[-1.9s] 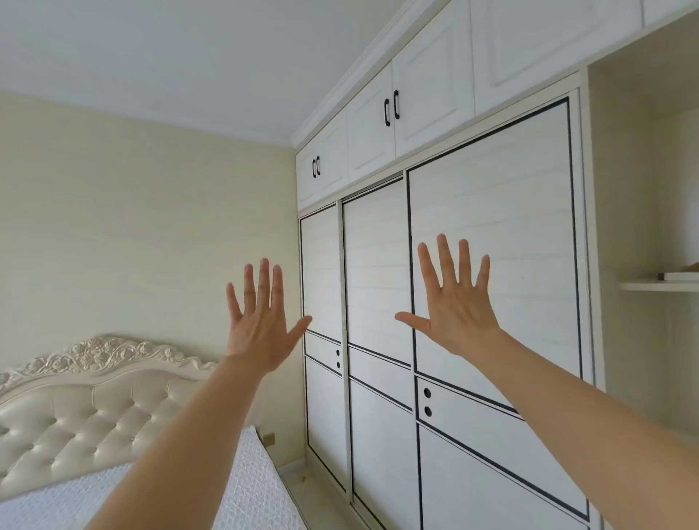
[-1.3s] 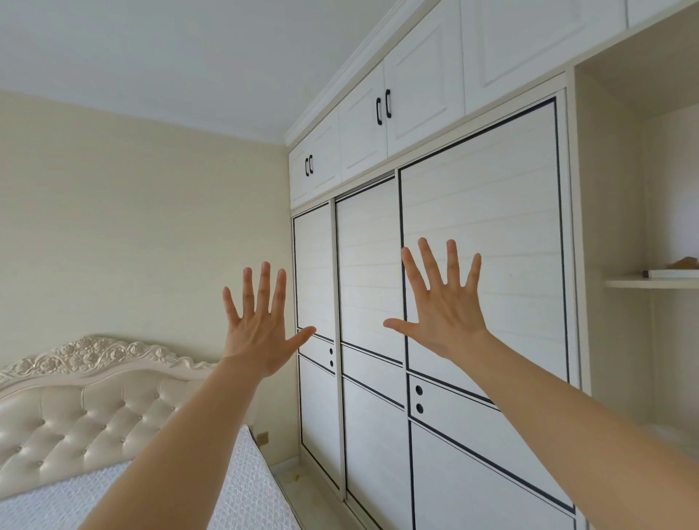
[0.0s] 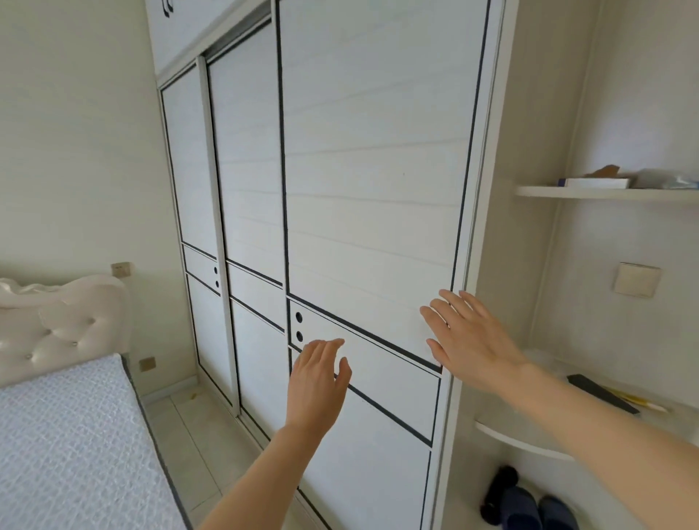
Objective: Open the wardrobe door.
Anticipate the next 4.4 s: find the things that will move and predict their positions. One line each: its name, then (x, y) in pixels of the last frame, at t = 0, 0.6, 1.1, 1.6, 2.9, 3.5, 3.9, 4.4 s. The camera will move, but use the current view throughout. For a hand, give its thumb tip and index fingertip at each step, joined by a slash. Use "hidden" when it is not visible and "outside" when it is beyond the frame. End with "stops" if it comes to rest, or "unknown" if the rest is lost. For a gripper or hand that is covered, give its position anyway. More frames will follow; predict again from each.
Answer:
white sliding wardrobe door with black trim: (364, 266) (383, 263) (381, 268) (365, 265) (299, 256) (277, 248) (268, 245) (264, 244)
left hand: (342, 359)/(341, 341) (405, 314)/(384, 300) (402, 307)/(381, 294) (370, 301)/(355, 288) (309, 275)/(299, 266) (282, 266)/(276, 261) (274, 263)/(267, 259) (270, 262)/(264, 259)
right hand: (437, 347)/(436, 316) (433, 303)/(421, 270) (416, 306)/(406, 270) (392, 301)/(390, 264) (321, 269)/(312, 247) (292, 262)/(285, 240) (280, 257)/(273, 236) (276, 256)/(271, 236)

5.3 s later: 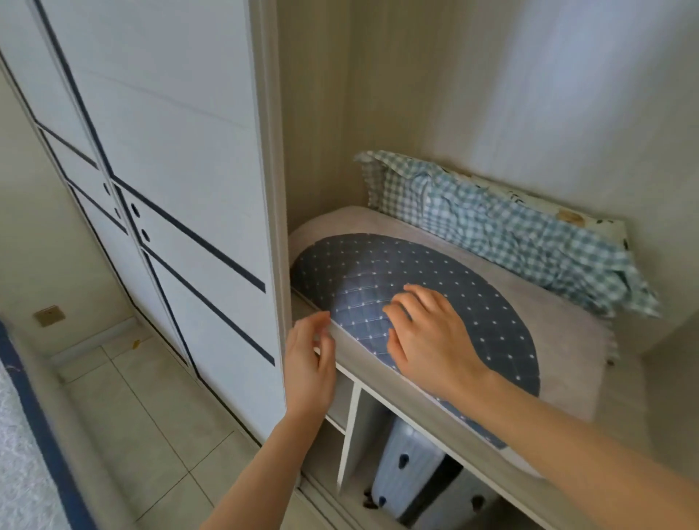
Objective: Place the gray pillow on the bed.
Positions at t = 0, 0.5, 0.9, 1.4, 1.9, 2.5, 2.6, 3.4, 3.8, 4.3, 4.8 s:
gray pillow with blue quilted panel: (442, 306) (442, 306) (430, 319) (421, 352) (419, 355) (420, 346) (422, 336) (383, 428) (374, 440) outside outside
left hand: (321, 332)/(331, 316) (388, 339)/(377, 328) (414, 335)/(376, 322) (394, 340)/(349, 331) (411, 343)/(346, 341) (406, 322)/(384, 309) (418, 319)/(389, 295) (457, 462)/(378, 409) outside outside unknown
right hand: (400, 331)/(396, 318) (441, 320)/(458, 293) (439, 319)/(465, 293) (449, 319)/(468, 313) (499, 332)/(535, 335) (470, 314)/(453, 311) (465, 307)/(453, 294) outside/(485, 444) outside/(463, 488) outside outside

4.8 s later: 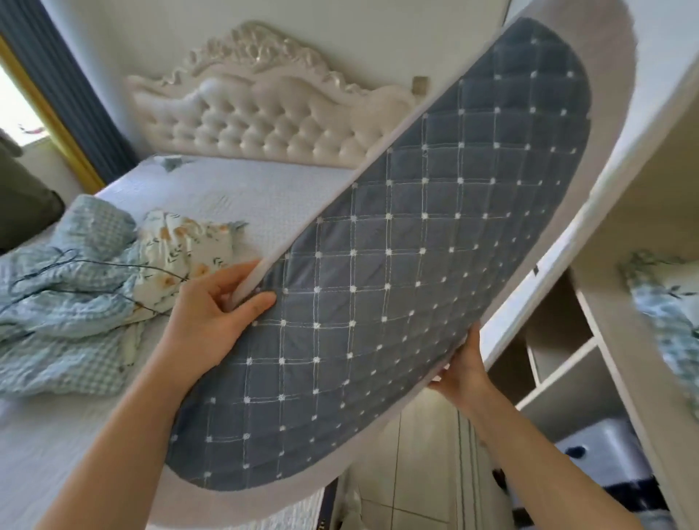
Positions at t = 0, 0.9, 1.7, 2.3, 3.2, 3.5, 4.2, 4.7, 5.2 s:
gray pillow with blue quilted panel: (399, 268) (371, 211) (381, 174) (358, 154) (340, 174) (336, 182) (315, 198) (316, 196) (309, 193)
left hand: (273, 292)/(276, 258) (346, 183)/(319, 151) (377, 135)/(357, 122) (350, 110)/(333, 105) (342, 127)/(324, 133) (333, 143)/(316, 149) (332, 178)/(312, 183) (333, 177)/(312, 190) (327, 174)/(308, 185)
right hand: (469, 311)/(434, 318) (410, 197)/(441, 186) (412, 137)/(425, 124) (378, 109)/(386, 98) (354, 121)/(349, 118) (340, 135)/(336, 132) (339, 162)/(334, 158) (363, 165)/(370, 176) (352, 162)/(361, 170)

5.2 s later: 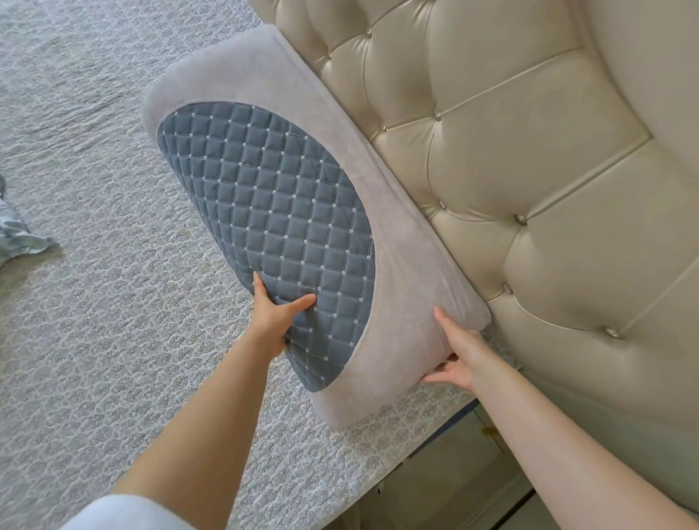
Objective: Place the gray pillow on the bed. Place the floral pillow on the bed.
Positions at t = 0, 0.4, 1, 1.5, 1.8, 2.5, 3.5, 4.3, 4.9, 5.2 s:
left hand: (316, 295)/(256, 270) (313, 296)/(260, 275) (295, 457)/(297, 427) outside outside unknown
right hand: (428, 309)/(443, 327) (429, 316)/(441, 331) (408, 425)/(410, 390) outside outside unknown

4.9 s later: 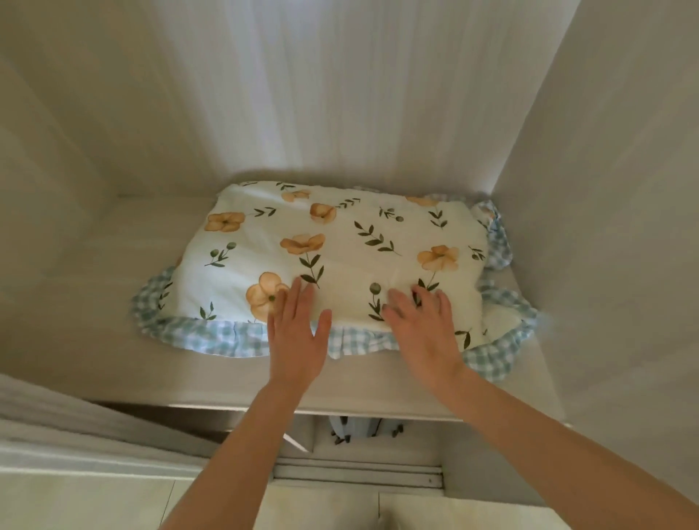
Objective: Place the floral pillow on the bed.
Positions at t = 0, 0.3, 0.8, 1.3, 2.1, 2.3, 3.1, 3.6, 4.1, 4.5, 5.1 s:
floral pillow with gingham ruffle: (333, 268) (343, 334) (353, 375) (371, 395) (363, 434) (305, 454) outside outside outside outside outside
left hand: (325, 311)/(308, 283) (311, 359)/(283, 333) (324, 379)/(268, 372) (321, 403)/(253, 405) (330, 475)/(228, 433) outside unknown
right hand: (411, 337)/(394, 312) (373, 470)/(368, 434) (373, 382)/(385, 336) (418, 326)/(438, 297) (429, 389)/(431, 368) (417, 436)/(419, 379) outside outside outside outside outside

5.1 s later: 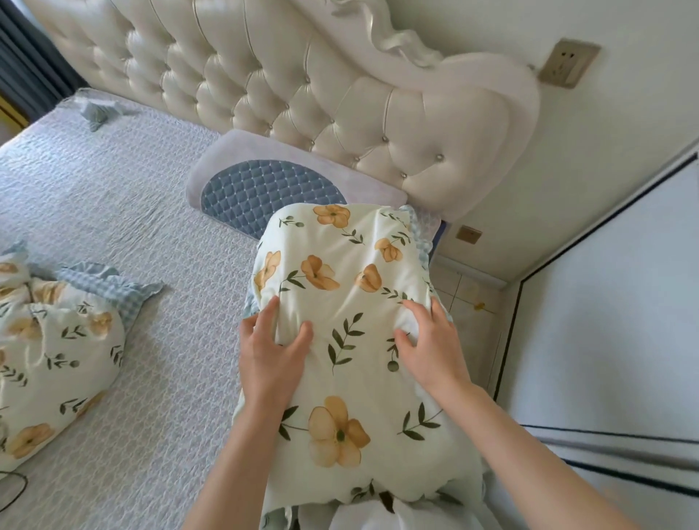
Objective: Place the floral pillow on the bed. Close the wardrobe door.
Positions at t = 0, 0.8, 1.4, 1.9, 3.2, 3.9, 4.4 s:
floral pillow with gingham ruffle: (344, 339) (338, 228) (309, 197) (310, 201) (311, 196) (311, 196) hidden
left hand: (308, 320)/(273, 294) (310, 185)/(279, 189) (314, 208)/(300, 210) (302, 194)/(291, 219) (338, 221)/(328, 222) (319, 423)/(306, 416) outside
right hand: (399, 327)/(406, 300) (373, 170)/(373, 152) (357, 175)/(347, 164) (357, 168)/(370, 154) (342, 184)/(333, 171) (288, 348)/(274, 344) outside

